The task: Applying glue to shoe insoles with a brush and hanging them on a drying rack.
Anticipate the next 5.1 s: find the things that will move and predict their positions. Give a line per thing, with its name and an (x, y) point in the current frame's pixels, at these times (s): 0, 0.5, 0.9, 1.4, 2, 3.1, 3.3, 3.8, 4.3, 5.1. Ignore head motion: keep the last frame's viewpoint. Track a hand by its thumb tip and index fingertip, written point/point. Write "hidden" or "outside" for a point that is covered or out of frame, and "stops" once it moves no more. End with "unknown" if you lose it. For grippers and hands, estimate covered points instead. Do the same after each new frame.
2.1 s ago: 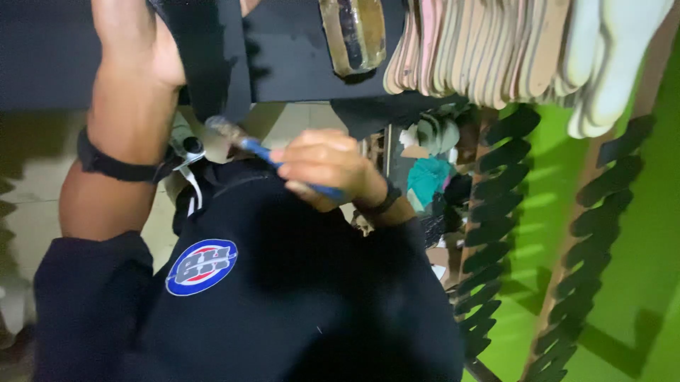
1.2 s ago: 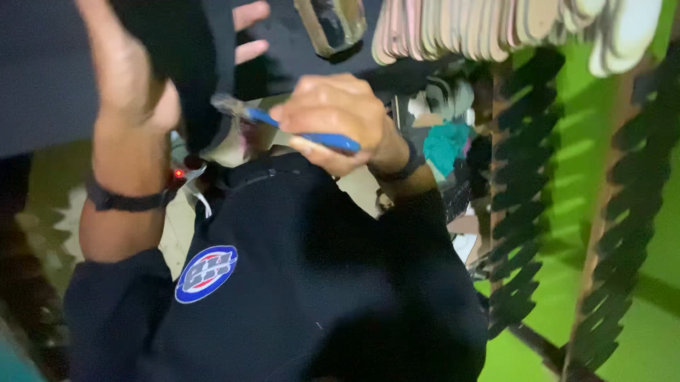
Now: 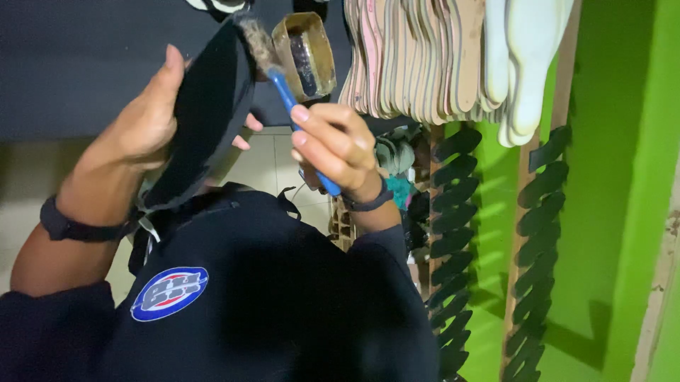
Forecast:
blue-handled glue brush: (290, 104) (250, 169) (304, 93) (275, 148) (263, 162) (253, 162) (271, 156) (231, 182) (229, 172) (258, 135)
black insole: (204, 111) (191, 102) (211, 107) (210, 94) (208, 88) (190, 72) (185, 81) (192, 86) (186, 82) (218, 73)
left hand: (172, 55)/(254, 94) (154, 28)/(225, 39) (191, 40)/(249, 53) (170, 29)/(236, 36) (159, 21)/(232, 28) outside outside/(205, 9) (204, 11)/(238, 28) (195, 18)/(249, 38) (236, 45)/(266, 25)
right hand: (288, 134)/(301, 130) (252, 193)/(256, 190) (304, 124)/(315, 116) (276, 168)/(285, 157) (265, 183)/(270, 171) (249, 185)/(257, 182) (277, 185)/(284, 176) (239, 195)/(241, 190) (233, 189)/(238, 182) (259, 159)/(265, 151)

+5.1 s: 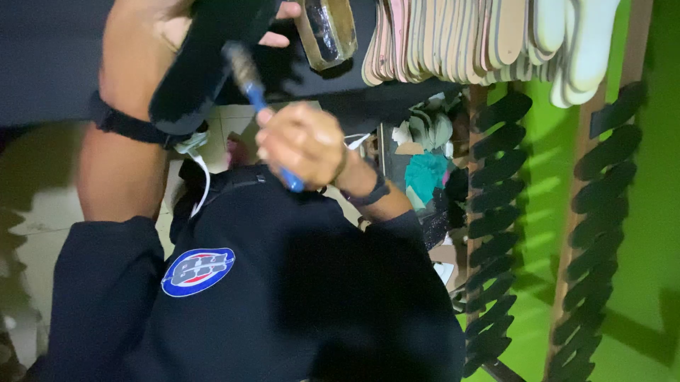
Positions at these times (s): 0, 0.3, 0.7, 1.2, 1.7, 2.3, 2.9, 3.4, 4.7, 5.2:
blue-handled glue brush: (263, 114) (270, 108) (224, 149) (233, 156) (381, 75) (378, 65) hidden hidden outside outside
black insole: (212, 45) (212, 43) (204, 29) (190, 37) (182, 43) (245, 53) (250, 68) (324, 114) hidden hidden
left hand: (228, 9)/outside (250, 53)/(275, 5) (205, 54)/outside unknown
right hand: (266, 140)/(270, 131) (280, 146)/(282, 135) (236, 178)/(241, 171) (250, 188)/(249, 178) (408, 87)/(410, 82) (376, 83)/(381, 72) (304, 166)/(328, 110) (372, 140)/(376, 114) unknown

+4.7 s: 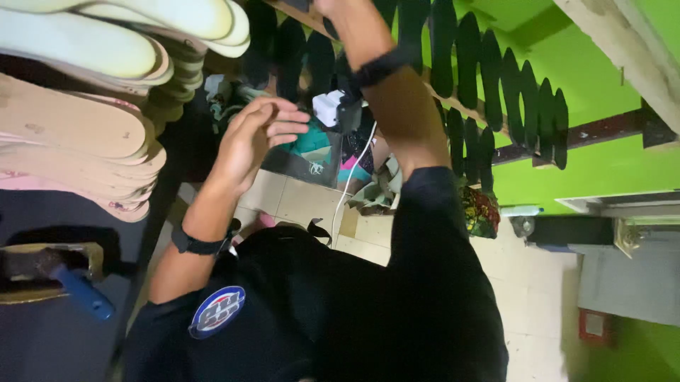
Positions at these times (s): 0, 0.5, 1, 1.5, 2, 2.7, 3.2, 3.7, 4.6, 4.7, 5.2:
left hand: (268, 104)/(292, 108) (276, 97)/(295, 100) (254, 116)/(272, 116) (139, 235)/(157, 222) outside outside outside outside outside outside outside

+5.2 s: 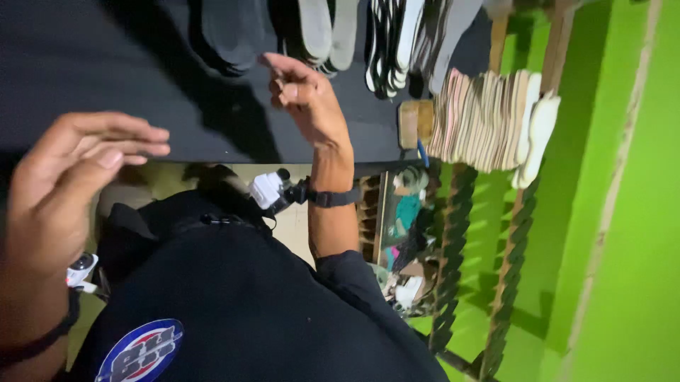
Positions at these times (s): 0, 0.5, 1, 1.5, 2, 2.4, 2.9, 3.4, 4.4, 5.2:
blue-handled glue brush: (422, 151) (422, 151) (422, 151) (367, 131) (383, 141) (366, 130) (305, 204) (368, 107) (339, 139) (370, 149)
black insole: (259, 39) (241, 99) (325, 90) (342, 100) (336, 114) (350, 120) (325, 113) (324, 134) (314, 140) (325, 146)
left hand: (115, 151)/(137, 126) (265, 129)/(262, 87) (330, 91)/(341, 105) (352, 111)/(350, 116) (339, 105)/(352, 122) (348, 118)/(361, 141) (312, 114)/(346, 114) (314, 137)/(339, 131) (311, 134)/(331, 135) (319, 141)/(338, 140)
right hand: (284, 90)/(267, 63) (294, 198)/(302, 132) (399, 182)/(417, 150) (411, 151)/(423, 140) (462, 161)/(455, 151) (467, 170)/(470, 151) (392, 227)/(393, 208) (456, 189)/(460, 154) (414, 206)/(422, 179) (477, 165)/(455, 146)

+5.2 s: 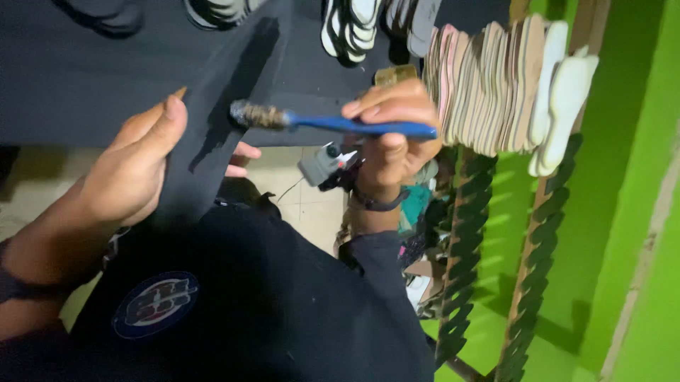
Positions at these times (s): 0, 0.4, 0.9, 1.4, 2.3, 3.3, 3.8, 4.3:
blue-handled glue brush: (333, 123) (321, 95) (294, 170) (341, 126) (309, 140) (231, 182) (307, 140) (302, 232)
black insole: (218, 111) (223, 105) (216, 97) (229, 93) (199, 109) (158, 125) (217, 114) (260, 115)
left hand: (176, 100)/(237, 104) (169, 87)/(241, 108) (160, 79)/(223, 84) (166, 95)/(235, 117) (139, 103)/(224, 89) (99, 102)/(165, 74) (163, 94)/(223, 75) (222, 104)/(261, 79)
right hand: (394, 141)/(376, 113) (327, 165)/(345, 131) (306, 230)/(312, 202) (331, 184)/(344, 158) (334, 200)/(335, 164) (257, 235)/(260, 206) (349, 187)/(339, 157) (327, 272)/(318, 243)

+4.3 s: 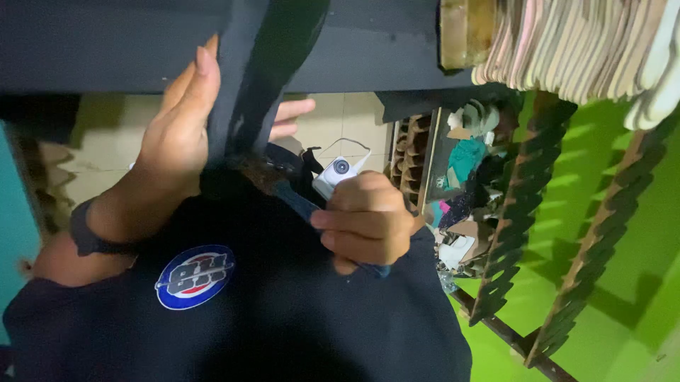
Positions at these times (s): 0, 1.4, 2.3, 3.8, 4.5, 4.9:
blue-handled glue brush: (310, 215) (349, 156) (279, 186) (312, 59) (214, 144) (289, 43)
black insole: (255, 69) (244, 55) (210, 65) (190, 74) (171, 59) (194, 70)
left hand: (194, 56)/(258, 18) outside (119, 29)/outside (123, 70)/(202, 25) (49, 66)/(195, 30) (81, 84)/(222, 47)
right hand: (336, 266)/(330, 229) (368, 217)/(365, 186) (295, 251)/(300, 222) (332, 162)/(347, 94) (245, 217)/(252, 169) (330, 125)/(332, 69)

